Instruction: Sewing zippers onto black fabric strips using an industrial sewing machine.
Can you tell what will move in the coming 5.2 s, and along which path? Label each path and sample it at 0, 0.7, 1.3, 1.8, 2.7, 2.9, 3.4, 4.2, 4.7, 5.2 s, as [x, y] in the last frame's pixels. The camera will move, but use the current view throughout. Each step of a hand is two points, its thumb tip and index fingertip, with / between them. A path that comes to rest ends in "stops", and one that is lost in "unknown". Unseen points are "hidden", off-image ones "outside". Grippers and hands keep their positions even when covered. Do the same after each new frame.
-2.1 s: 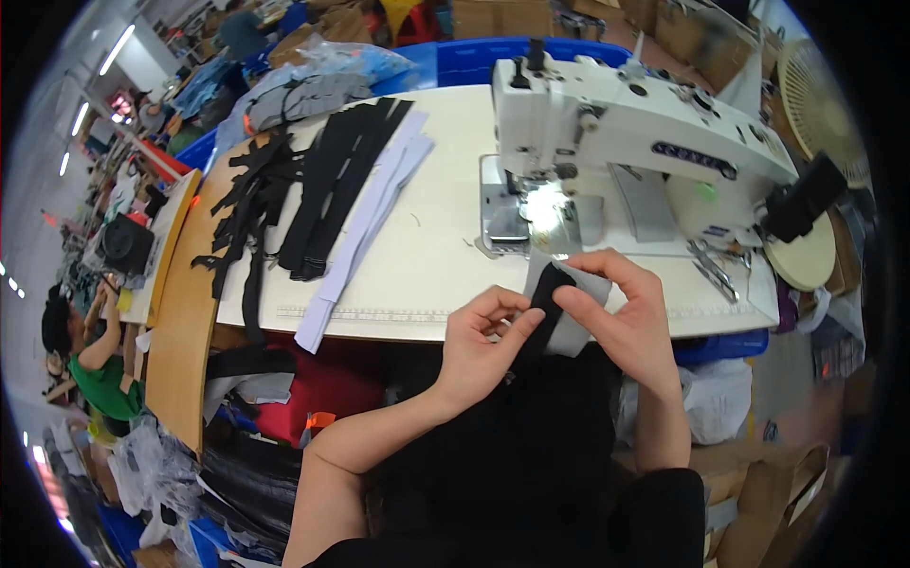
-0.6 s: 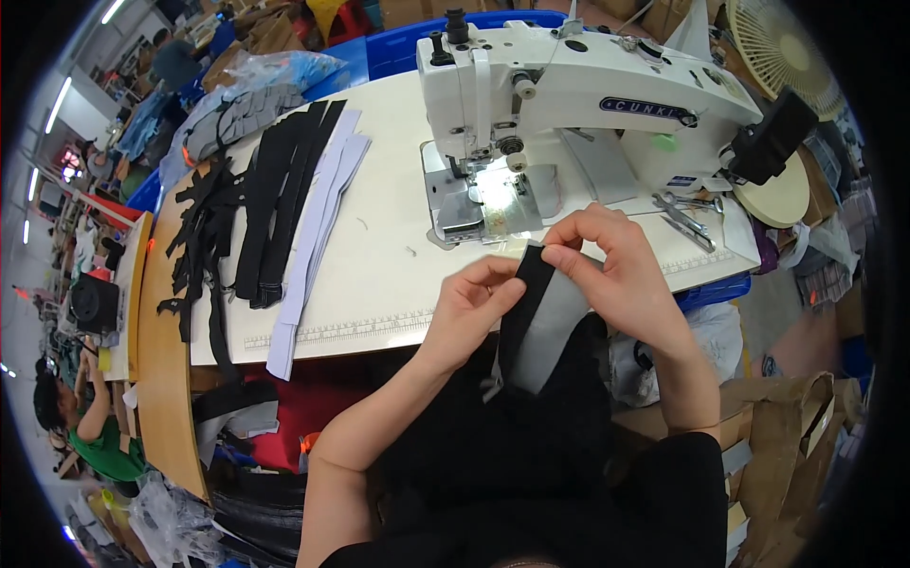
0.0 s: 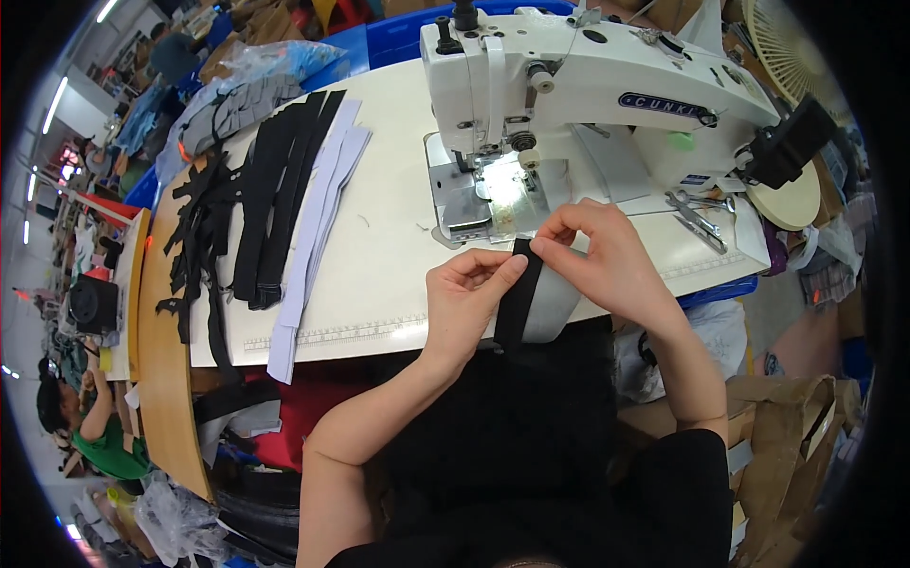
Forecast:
black zipper with metal pulls: [516, 298] [509, 266] [508, 248] [505, 252] [511, 260] [514, 261] [500, 246] stops
grey fabric panel: [552, 301] [539, 266] [535, 249] [531, 249] [540, 262] [541, 259] [527, 236] stops
black fabric strip with lavender backing: [310, 227] [310, 227] [310, 227] [310, 227] [310, 227] [342, 147] [315, 163] [476, 293] [500, 340] [534, 401]
left hand: [520, 263]/[515, 257] [493, 262]/[494, 249] [497, 257]/[496, 248] [496, 263]/[500, 252] [471, 246]/[470, 237] [352, 188]/[339, 179] [309, 179]/[308, 183] [425, 210]/[424, 221] [505, 294]/[514, 286] [485, 423]/[467, 425]
right hand: [541, 247]/[549, 246] [505, 199]/[513, 194] [500, 187]/[518, 186] [500, 192]/[514, 189] [504, 194]/[526, 189] [509, 201]/[530, 191] [537, 213]/[550, 179] [528, 385]/[539, 369] [510, 277]/[516, 253] [597, 330]/[616, 306]

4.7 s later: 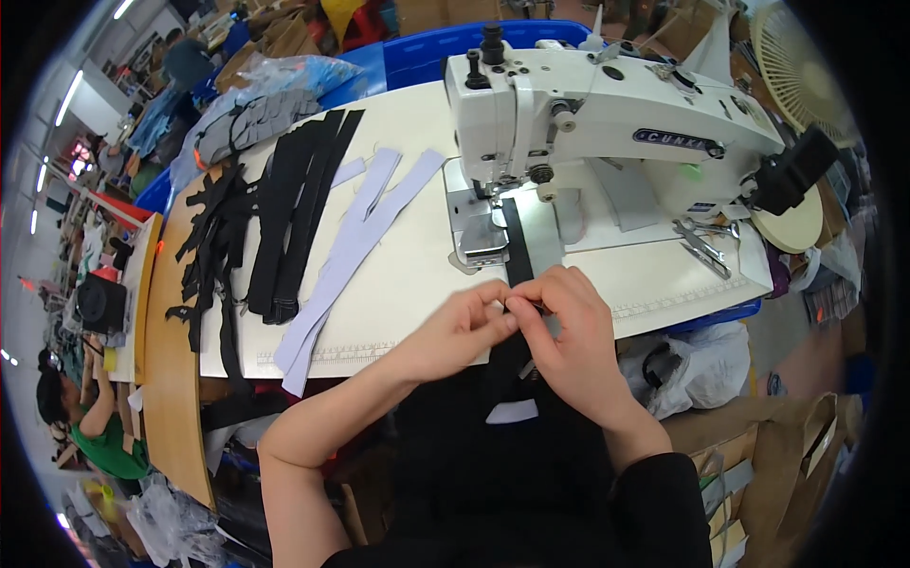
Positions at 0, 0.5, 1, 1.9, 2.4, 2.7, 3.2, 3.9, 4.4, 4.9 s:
black fabric strip with lavender backing: [508, 362] [542, 425] [512, 314] [488, 309] [501, 300] [505, 303] [511, 318] [515, 308] stops
left hand: [516, 320]/[524, 312] [494, 442]/[476, 444] [479, 292]/[476, 285] [485, 265]/[484, 266] [472, 221]/[471, 224] [473, 236]/[469, 226] [482, 265]/[491, 241] [487, 280]/[492, 236] [478, 250]/[482, 229] [480, 223]/[482, 221]
right hand: [522, 304]/[528, 281] [603, 354]/[621, 331] [522, 320]/[534, 298] [488, 277]/[489, 279] [506, 281]/[508, 283] [508, 273]/[510, 268] [503, 259]/[517, 252] [510, 249]/[526, 250] [527, 243]/[529, 220] [525, 269]/[502, 242]

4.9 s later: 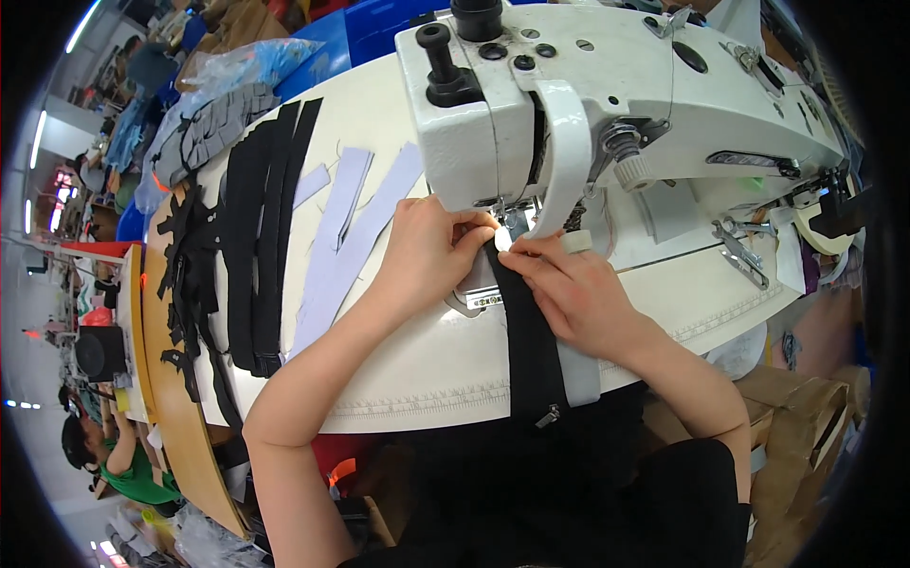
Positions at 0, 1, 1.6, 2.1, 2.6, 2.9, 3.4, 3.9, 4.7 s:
black zipper with metal pulls: [555, 383] [555, 383] [555, 383] [555, 383] [546, 346] [543, 339] [543, 329] [535, 349] [549, 407]
grey fabric panel: [579, 375] [579, 375] [579, 375] [579, 375] [579, 375] [582, 375] [581, 352] [578, 384] [596, 480]
black fabric strip with lavender backing: [528, 334] [508, 333] [513, 340] [512, 344] [511, 327] [468, 355] [469, 389] [503, 356] [530, 425]
left hand: [482, 234]/[484, 229] [477, 232]/[465, 225] [490, 259]/[491, 251] [487, 256]/[488, 249] [502, 356]/[486, 347] [461, 355]/[465, 347] [438, 414]/[460, 406] [534, 420]/[531, 399] [561, 475]/[557, 473]
right hand: [540, 290]/[511, 261] [537, 292]/[506, 261] [539, 290]/[525, 271] [536, 287]/[524, 269] [548, 418]/[552, 401] [544, 413]/[567, 406] [537, 404]/[557, 394] [525, 432]/[545, 430] [557, 506]/[565, 508]

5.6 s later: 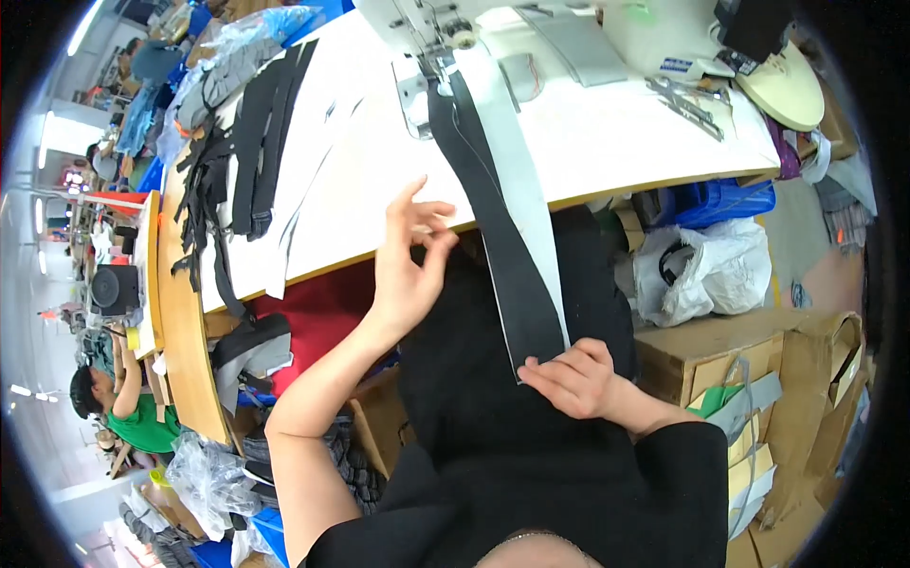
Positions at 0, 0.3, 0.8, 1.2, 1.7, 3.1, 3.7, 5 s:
black zipper with metal pulls: [491, 177] [492, 202] [499, 242] [501, 250] [501, 242] [495, 230] [489, 212] [493, 206]
grey fabric panel: [526, 206] [519, 191] [516, 165] [513, 164] [514, 160] [503, 147] [502, 153] [499, 147]
black fabric strip with lavender backing: [509, 256] [496, 229] [501, 199] [489, 198] [493, 199] [492, 194] [432, 179] [455, 191]
left hand: [442, 244]/[423, 189] [418, 141]/[428, 118] [439, 126]/[441, 111] [424, 131]/[440, 108] [435, 141]/[447, 123] [438, 136]/[443, 113] [427, 172]/[447, 158] [437, 129]/[442, 109]
right hand: [536, 374]/[528, 373] [534, 372]/[524, 371] [529, 378]/[519, 369] [529, 379]/[516, 370] [527, 379]/[509, 369] [516, 358]/[502, 345] [509, 343]/[498, 333] [510, 337]/[498, 326]

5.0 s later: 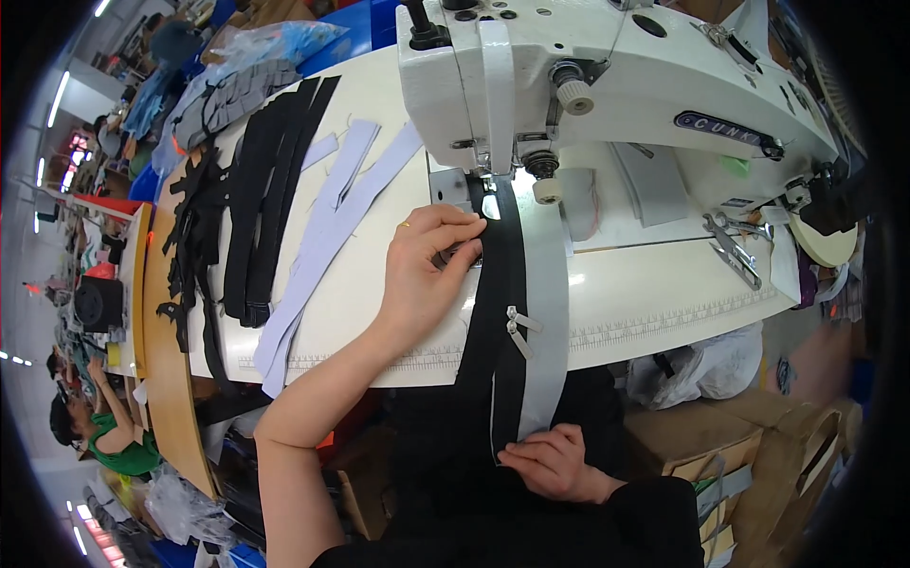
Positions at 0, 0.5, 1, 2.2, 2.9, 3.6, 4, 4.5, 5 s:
black zipper with metal pulls: [513, 319] [514, 302] [513, 282] [513, 261] [512, 232] [508, 201] hidden hidden hidden
grey fabric panel: [547, 305] [548, 299] [548, 283] [546, 262] [543, 228] [539, 214] hidden hidden hidden
black fabric strip with lavender backing: [483, 327] [480, 320] [476, 311] [485, 283] [491, 247] [480, 200] hidden hidden hidden
grey fabric panel: [655, 185] [655, 185] [655, 185] [655, 185] [655, 185] [655, 185] [655, 185] [641, 164] [675, 175]
right hand: [512, 460]/[503, 454] [510, 443]/[505, 439] [507, 413]/[505, 409] [519, 351]/[514, 341] [520, 293]/[513, 278] [531, 285]/[517, 248] [536, 288]/[523, 240] [642, 199]/[644, 193] [683, 190]/[691, 193]

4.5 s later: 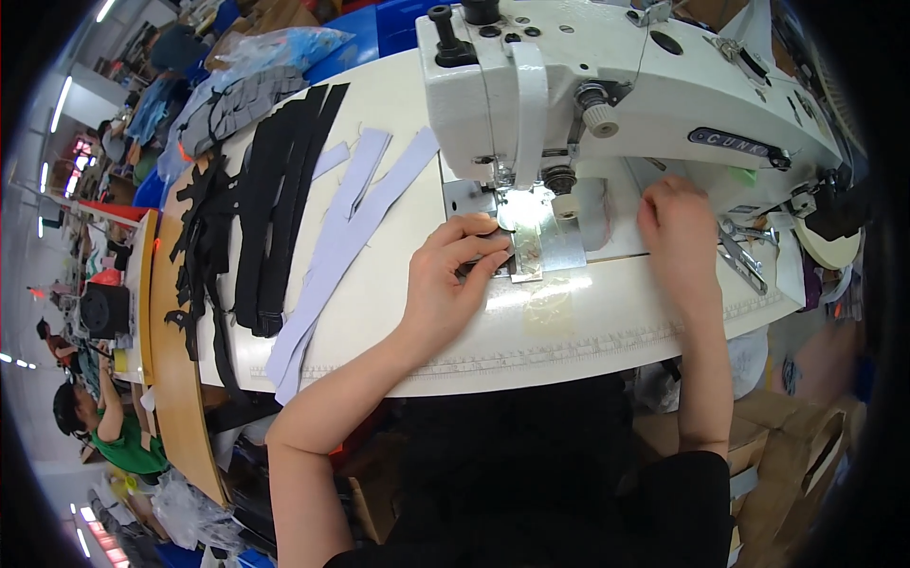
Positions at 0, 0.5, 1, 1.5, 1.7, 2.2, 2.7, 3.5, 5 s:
grey fabric panel: [651, 173] [684, 183] [572, 337] [548, 372] [549, 372] [549, 365] [556, 370] [480, 450] [579, 426]
black zipper with metal pulls: hidden hidden hidden hidden hidden [211, 345] [212, 306] [406, 327] [539, 401]
left hand: [497, 256]/[506, 240] [495, 244]/[499, 232] [616, 251]/[611, 256] [584, 325]/[590, 307] [390, 225]/[404, 220] [362, 227]/[334, 218] [223, 258]/[212, 265] [353, 234]/[383, 212] [542, 389]/[538, 382]
right hand: [652, 207]/[654, 201] [692, 198]/[699, 200] [566, 449]/[567, 431] [591, 303]/[603, 278] [584, 275]/[596, 277] [581, 271]/[592, 272] [585, 271]/[597, 273] [492, 415]/[499, 412] [560, 405]/[576, 388]

